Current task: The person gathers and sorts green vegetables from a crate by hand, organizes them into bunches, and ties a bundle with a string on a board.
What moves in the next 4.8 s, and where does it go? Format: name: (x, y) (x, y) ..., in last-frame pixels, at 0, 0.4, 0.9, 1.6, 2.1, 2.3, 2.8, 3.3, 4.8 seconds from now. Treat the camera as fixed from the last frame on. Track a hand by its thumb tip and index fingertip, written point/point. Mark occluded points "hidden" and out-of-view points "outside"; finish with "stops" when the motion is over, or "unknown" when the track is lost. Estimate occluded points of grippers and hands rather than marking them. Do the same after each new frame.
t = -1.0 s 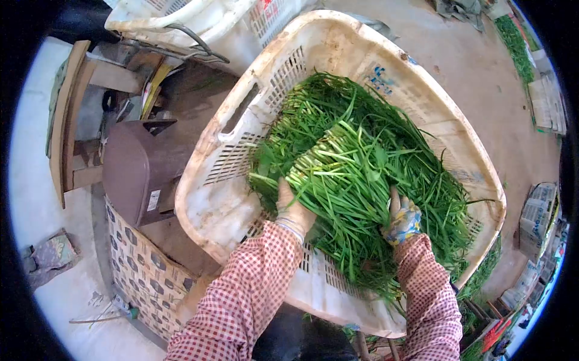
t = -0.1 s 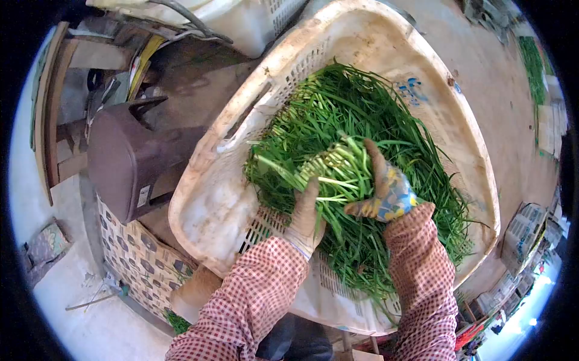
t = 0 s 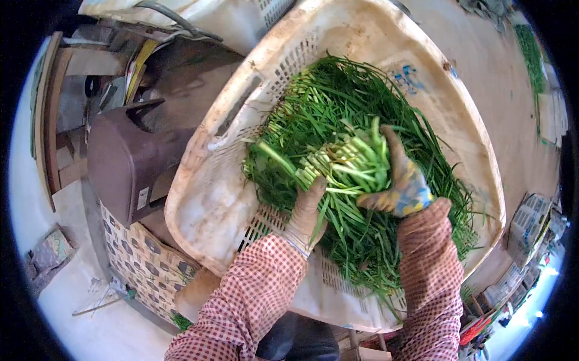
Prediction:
bunch of green leafy stalks: (346, 173) (374, 226) (375, 337) (405, 347) (397, 290) (393, 282) (405, 260) (408, 277) (381, 337)
left hand: (317, 183)/(326, 167) (365, 248)/(377, 207) (341, 353)/(404, 337) outside/(438, 342) (395, 305)/(423, 278) (398, 297)/(422, 275) (423, 276)/(444, 251) (408, 293)/(437, 264) (373, 284)/(382, 283)
right hand: (357, 210)/(382, 128) (377, 266)/(410, 199) (367, 332)/(406, 329) (397, 346)/(414, 335) (385, 296)/(396, 287) (393, 288)/(394, 278) (392, 279)/(402, 275) (422, 286)/(432, 274) outside

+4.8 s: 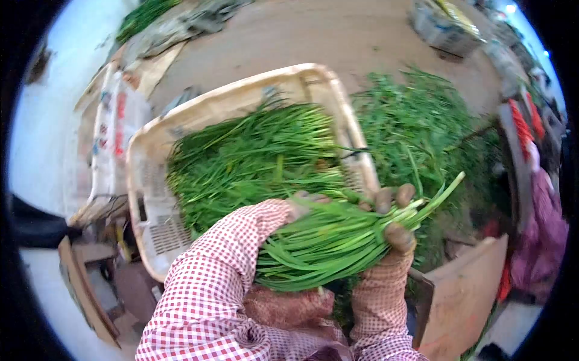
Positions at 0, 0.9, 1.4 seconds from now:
bunch of green leafy stalks: (333, 239) outside outside
left hand: (311, 218)/(327, 210) (399, 357)/(414, 352) (360, 346)/(403, 344)
right hand: (395, 235)/(405, 202) outside outside

